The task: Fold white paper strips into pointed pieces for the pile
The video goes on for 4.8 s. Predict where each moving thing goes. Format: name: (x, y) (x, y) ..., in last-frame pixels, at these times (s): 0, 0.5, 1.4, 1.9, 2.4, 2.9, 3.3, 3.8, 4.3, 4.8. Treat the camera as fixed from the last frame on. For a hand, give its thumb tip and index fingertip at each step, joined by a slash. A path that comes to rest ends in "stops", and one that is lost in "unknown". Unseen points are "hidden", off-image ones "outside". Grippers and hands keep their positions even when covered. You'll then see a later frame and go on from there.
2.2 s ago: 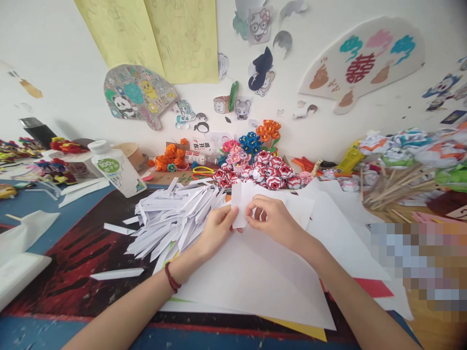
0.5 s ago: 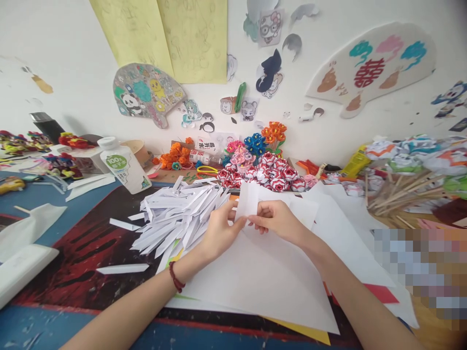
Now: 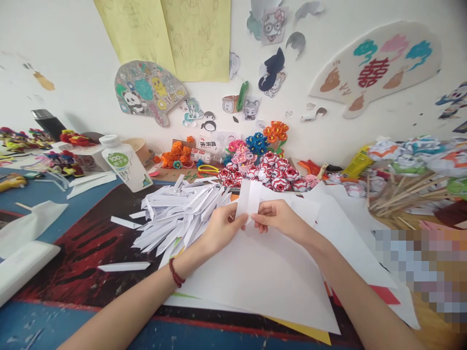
small folded white paper strip: (249, 201) (250, 201) (247, 199) (247, 197) (247, 198) (248, 199) (246, 197) (256, 189) (252, 192) (250, 192)
left hand: (250, 215)/(250, 222) (248, 214)/(249, 222) (247, 212)/(246, 220) (247, 210)/(247, 218) (247, 211)/(248, 219) (248, 213)/(248, 219) (249, 211)/(248, 216) (236, 210)/(250, 203) (240, 221)/(251, 220) (247, 210)/(245, 208)
right hand: (252, 217)/(254, 222) (250, 220)/(248, 222) (245, 221)/(243, 226) (249, 216)/(247, 226) (253, 215)/(252, 223) (256, 214)/(254, 223) (252, 216)/(249, 219) (261, 207)/(262, 218) (257, 210)/(258, 218) (254, 211)/(254, 219)

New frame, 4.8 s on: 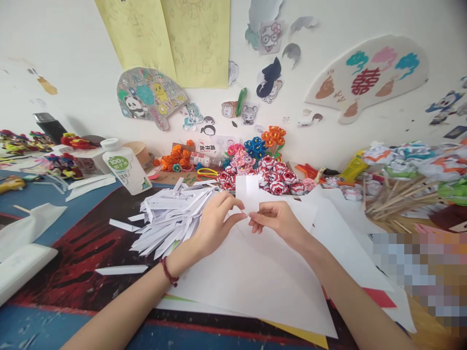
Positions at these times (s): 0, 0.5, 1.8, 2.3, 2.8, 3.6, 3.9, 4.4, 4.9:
left hand: (245, 213)/(242, 211) (243, 213)/(243, 216) (246, 215)/(241, 221) (244, 212)/(243, 212) (244, 213)/(243, 215) (246, 215)/(247, 219) (244, 211)/(241, 204) (244, 209)/(241, 219) (243, 210)/(240, 222)
right hand: (251, 214)/(251, 221) (251, 213)/(249, 221) (246, 224)/(242, 221) (249, 218)/(245, 217) (248, 219)/(245, 219) (249, 220)/(249, 223) (250, 219)/(249, 220) stops

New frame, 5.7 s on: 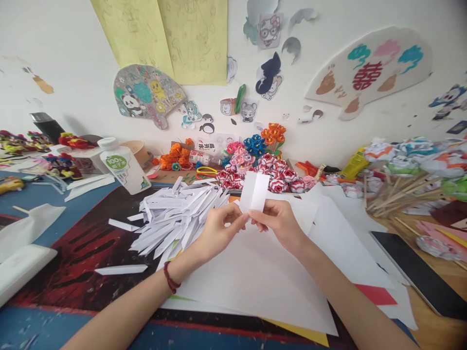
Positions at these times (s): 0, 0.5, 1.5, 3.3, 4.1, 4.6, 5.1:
small folded white paper strip: (253, 195) (255, 195) (249, 213) (246, 222) stops
left hand: (250, 215)/(244, 227) (248, 214)/(244, 228) (242, 211)/(238, 220) (238, 213)/(238, 220) (239, 211)/(239, 215) (240, 219)/(244, 215) (238, 218)/(247, 209)
right hand: (251, 211)/(252, 217) (250, 211)/(250, 217) (244, 220)/(245, 223) (336, 194)/(331, 198) (246, 216)/(243, 220) (247, 216)/(244, 223) (250, 213)/(246, 221)

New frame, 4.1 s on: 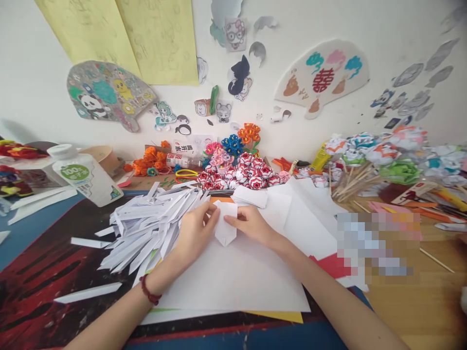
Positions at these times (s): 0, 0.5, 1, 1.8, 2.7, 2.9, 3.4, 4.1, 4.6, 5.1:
left hand: (217, 212)/(217, 216) (219, 220)/(223, 215) (216, 220)/(225, 209) (219, 218)/(222, 210) (216, 221)/(224, 212) (216, 213)/(221, 208) (217, 206)/(217, 213) (220, 212)/(220, 217) stops

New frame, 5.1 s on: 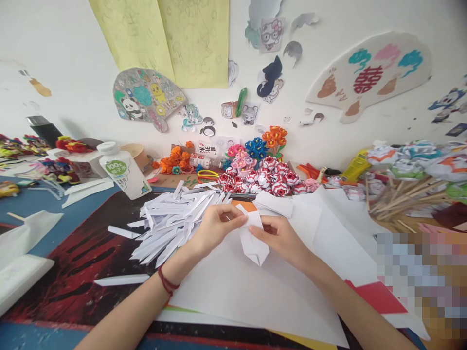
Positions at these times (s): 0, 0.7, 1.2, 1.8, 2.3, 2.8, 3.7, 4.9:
small folded white paper strip: (253, 238) (253, 241) (257, 237) (255, 237) (255, 243) (253, 246) (262, 243) (263, 243)
left hand: (249, 218)/(246, 223) (248, 218)/(248, 223) (252, 221)/(254, 212) (249, 220)/(254, 213) (249, 217)/(250, 220) (248, 220)/(246, 229) stops
right hand: (250, 227)/(249, 234) (249, 228)/(253, 239) (255, 220)/(261, 233) (254, 220)/(252, 226) (252, 226)/(249, 231) (249, 229)/(248, 235) (254, 226)/(256, 235) (256, 225)/(260, 236)

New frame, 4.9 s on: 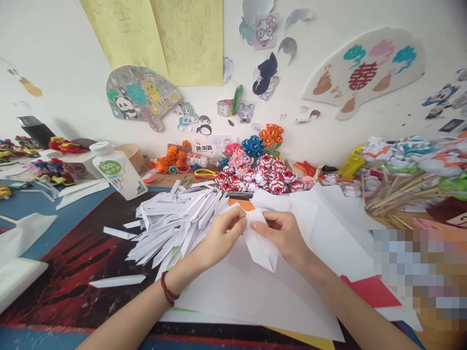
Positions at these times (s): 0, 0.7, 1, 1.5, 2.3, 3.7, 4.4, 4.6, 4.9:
small folded white paper strip: (259, 241) (267, 226) (257, 227) (257, 210) (256, 208) (250, 205) (250, 206) stops
left hand: (247, 218)/(243, 229) (245, 216)/(244, 226) (247, 214)/(244, 217) (248, 214)/(242, 220) (252, 223)/(246, 229) (243, 227)/(249, 227) (244, 220)/(246, 222) stops
right hand: (252, 223)/(256, 234) (261, 212)/(262, 220) (255, 215)/(247, 215) (249, 219)/(244, 214) (256, 221)/(255, 223) (257, 216)/(260, 223) (252, 221)/(250, 224) (251, 223)/(248, 225) (250, 225)/(246, 224)

